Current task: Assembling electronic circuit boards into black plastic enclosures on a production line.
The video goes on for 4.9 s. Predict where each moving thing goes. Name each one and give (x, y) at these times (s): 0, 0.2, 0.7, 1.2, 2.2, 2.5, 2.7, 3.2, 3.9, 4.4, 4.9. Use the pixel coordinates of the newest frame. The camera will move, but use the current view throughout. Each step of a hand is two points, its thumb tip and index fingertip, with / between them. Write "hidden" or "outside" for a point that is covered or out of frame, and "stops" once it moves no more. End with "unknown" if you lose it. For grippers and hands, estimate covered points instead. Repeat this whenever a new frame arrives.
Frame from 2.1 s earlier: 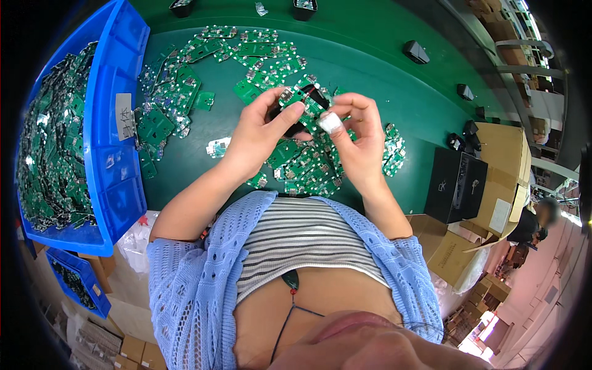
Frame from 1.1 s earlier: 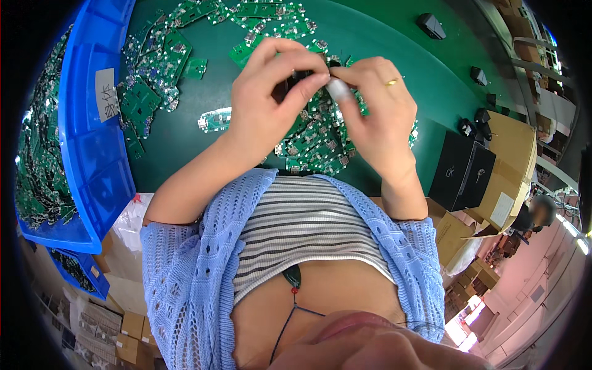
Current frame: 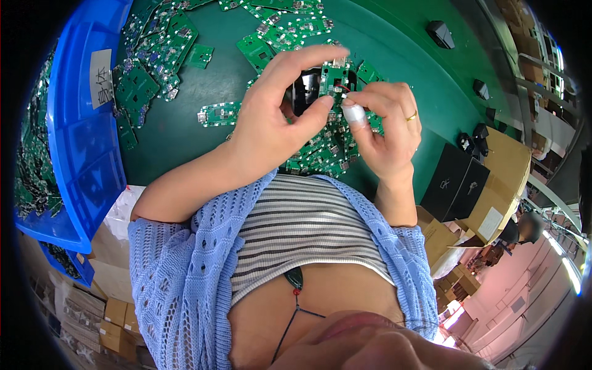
black plastic enclosure: (311, 91) (310, 91) (310, 95) (311, 97) (313, 99) (310, 99) (314, 97) (310, 107) (336, 79) (325, 89) (338, 94)
green circuit board: (335, 81) (333, 81) (333, 78) (335, 81) (338, 83) (340, 85) (343, 82) (337, 85) (350, 84) (341, 111) (329, 110)
left hand: (328, 101)/(336, 49) (325, 100)/(333, 48) (321, 100)/(338, 53) (319, 104)/(340, 57) (320, 102)/(346, 58) (321, 103)/(350, 61) (326, 104)/(339, 56) (325, 106)/(329, 77) (329, 100)/(349, 63) (319, 91)/(325, 67) (324, 97)/(327, 76)
right hand: (347, 104)/(355, 95) (346, 104)/(353, 94) (345, 108)/(348, 91) (343, 109)/(351, 96) (341, 112)/(351, 99) (340, 109)/(350, 96) (334, 111)/(366, 84) (334, 100)/(338, 84) (338, 92)/(359, 68) (346, 109)/(363, 85) (345, 121)/(344, 111)

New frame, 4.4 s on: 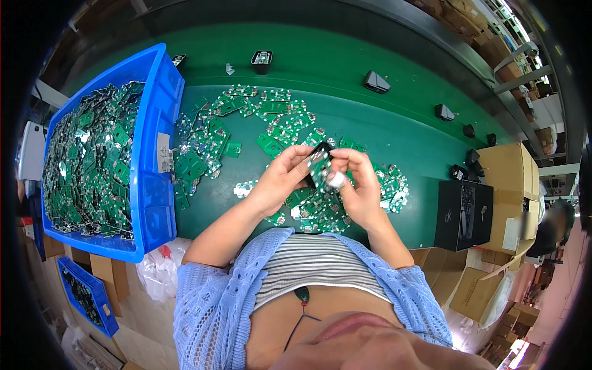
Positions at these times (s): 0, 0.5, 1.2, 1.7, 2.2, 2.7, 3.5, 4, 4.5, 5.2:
black plastic enclosure: (314, 162) (323, 163) (325, 155) (328, 154) (339, 85) (318, 69) stops
green circuit board: (321, 170) (315, 173) (329, 155) (328, 151) (339, 85) (322, 65) stops
black plastic enclosure: (376, 82) (376, 82) (376, 82) (376, 82) (376, 82) (358, 95) (328, 165) (332, 169) (316, 159) (322, 165)
green circuit board: hidden hidden hidden hidden (351, 147) (351, 147) (350, 144) (338, 144) (344, 153) (330, 160)
left hand: (312, 165)/(314, 148) (316, 168)/(315, 154) (326, 175)/(316, 148) (323, 159)/(318, 139) (338, 84)/(331, 79) (357, 85)/(355, 88) (318, 167)/(324, 151) (325, 170)/(328, 158) (312, 159)/(311, 149) (323, 165)/(319, 154)
right hand: (332, 173)/(335, 152) (332, 181)/(326, 171) (335, 171)/(337, 161) (330, 171)/(339, 134) (363, 96)/(373, 72) (367, 111)/(366, 96) (363, 154)/(360, 145) (347, 162)/(348, 145) (359, 161)/(366, 141) (342, 172)/(346, 153)

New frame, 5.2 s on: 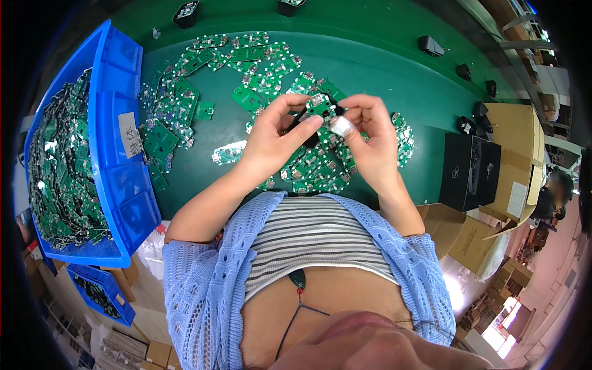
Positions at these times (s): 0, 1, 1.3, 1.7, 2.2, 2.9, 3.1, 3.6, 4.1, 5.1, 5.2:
black plastic enclosure: (313, 118) (297, 117) (296, 118) (286, 115) (285, 115) (286, 99) (294, 103) (301, 106) (301, 111) (299, 106) (296, 107)
green circuit board: (323, 111) (319, 126) (315, 107) (314, 103) (317, 104) (308, 93) (314, 98) (331, 107) (311, 128) (315, 98) (313, 101)
left hand: (314, 117)/(309, 104) (315, 116)/(311, 108) (316, 116)/(314, 95) (308, 115)/(306, 89) (308, 118)/(307, 88) (302, 106)/(296, 81) (306, 110)/(302, 83) (306, 104)/(308, 81) (314, 117)/(316, 97) (311, 112)/(309, 83) (305, 107)/(304, 79)
right hand: (338, 124)/(342, 101) (326, 122)/(327, 111) (333, 115)/(334, 106) (333, 123)/(331, 114) (333, 125)/(325, 114) (332, 102)/(338, 74) (322, 108)/(324, 85) (341, 107)/(349, 86) (331, 139)/(318, 127) (328, 119)/(320, 103) (323, 122)/(326, 88)

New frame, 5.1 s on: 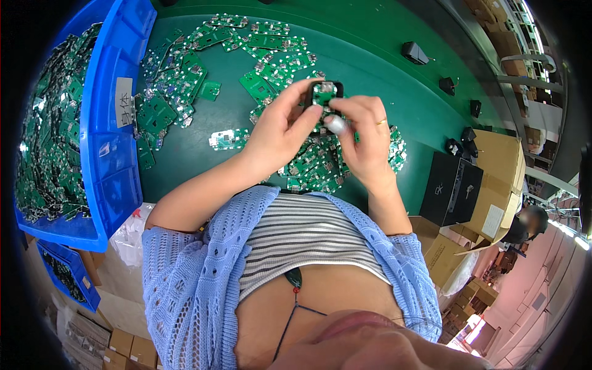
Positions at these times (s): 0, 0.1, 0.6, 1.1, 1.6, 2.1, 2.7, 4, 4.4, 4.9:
black plastic enclosure: (322, 102) (320, 102) (324, 108) (349, 65) (302, 6) stops
green circuit board: (323, 98) (319, 101) (325, 106) (336, 67) (317, 29) (300, 2) stops
black plastic enclosure: (414, 54) (414, 54) (414, 54) (414, 54) (396, 53) (326, 99) (317, 123) (332, 124) (326, 112) (325, 114)
green circuit board: hidden hidden hidden hidden hidden hidden hidden (341, 133) (373, 113) (352, 118)
left hand: (321, 110)/(323, 82) (316, 104)/(320, 78) (318, 113)/(325, 83) (343, 58)/(336, 47) (366, 27)/(354, 7) (318, 97)/(321, 90) (306, 114)/(313, 108) (324, 119)/(332, 109) (318, 107)/(319, 96) (315, 109)/(317, 101)
right hand: (334, 120)/(333, 103) (329, 122)/(340, 90) (324, 126)/(336, 91) (373, 75)/(389, 55) (396, 66)/(401, 52) (365, 149)/(368, 131) (376, 132)/(381, 121) (340, 125)/(341, 103) (384, 120)/(391, 103) (366, 124)/(369, 110)

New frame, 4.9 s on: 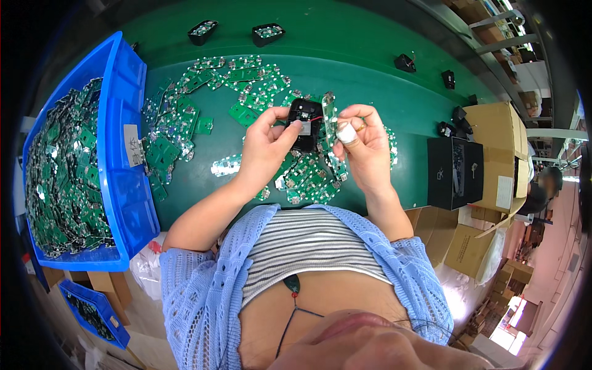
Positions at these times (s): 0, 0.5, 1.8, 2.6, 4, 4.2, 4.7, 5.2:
black plastic enclosure: (304, 124) (303, 124) (290, 128) (289, 123) (284, 125) (281, 128) (292, 124) (305, 127)
green circuit board: (329, 122) (320, 125) (306, 129) (305, 133) (307, 119) (302, 119) (307, 113) (314, 121)
left hand: (298, 123)/(298, 116) (298, 120)/(298, 111) (300, 125)/(305, 116) (301, 123)/(301, 119) (300, 129)/(299, 111) (298, 127)/(295, 112) (296, 123)/(295, 103) (298, 111)/(299, 95)
right hand: (342, 124)/(344, 111) (336, 129)/(338, 115) (313, 125)/(312, 112) (314, 130)/(314, 119) (323, 140)/(315, 125) (318, 135)/(312, 117) (309, 120)/(309, 104) (318, 120)/(327, 98)

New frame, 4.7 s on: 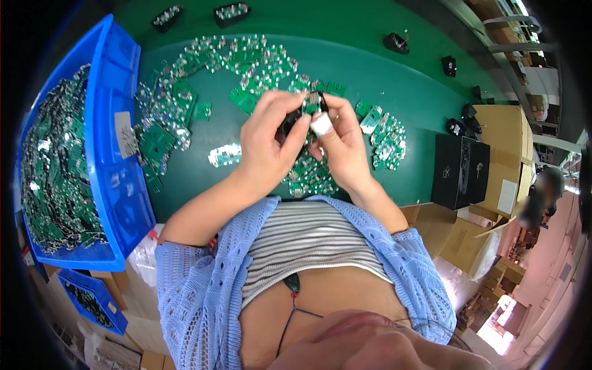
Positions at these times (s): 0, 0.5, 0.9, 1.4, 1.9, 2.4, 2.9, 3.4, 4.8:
black plastic enclosure: (298, 120) (311, 123) (302, 121) (308, 129) (318, 121) (315, 120) (333, 119) (304, 16) (312, 30)
green circuit board: (314, 107) (321, 121) (313, 141) (317, 155) (330, 126) (316, 119) (334, 117) (309, 14) (314, 25)
black plastic enclosure: (396, 43) (396, 43) (396, 43) (396, 43) (396, 43) (396, 43) (396, 43) (363, 35) (292, 115)
left hand: (302, 118)/(302, 97) (305, 105)/(307, 88) (312, 114)/(315, 97) (315, 123)/(322, 112) (308, 123)/(307, 101) (313, 130)/(307, 106) (327, 115)/(325, 94) (316, 6)/(304, 6) (295, 104)/(289, 95)
right hand: (316, 115)/(316, 97) (326, 115)/(335, 92) (319, 141)/(325, 115) (329, 149)/(323, 146) (342, 124)/(341, 121) (327, 127)/(325, 118) (331, 128)/(337, 98) (374, 28)/(375, 26) (355, 147)/(361, 133)

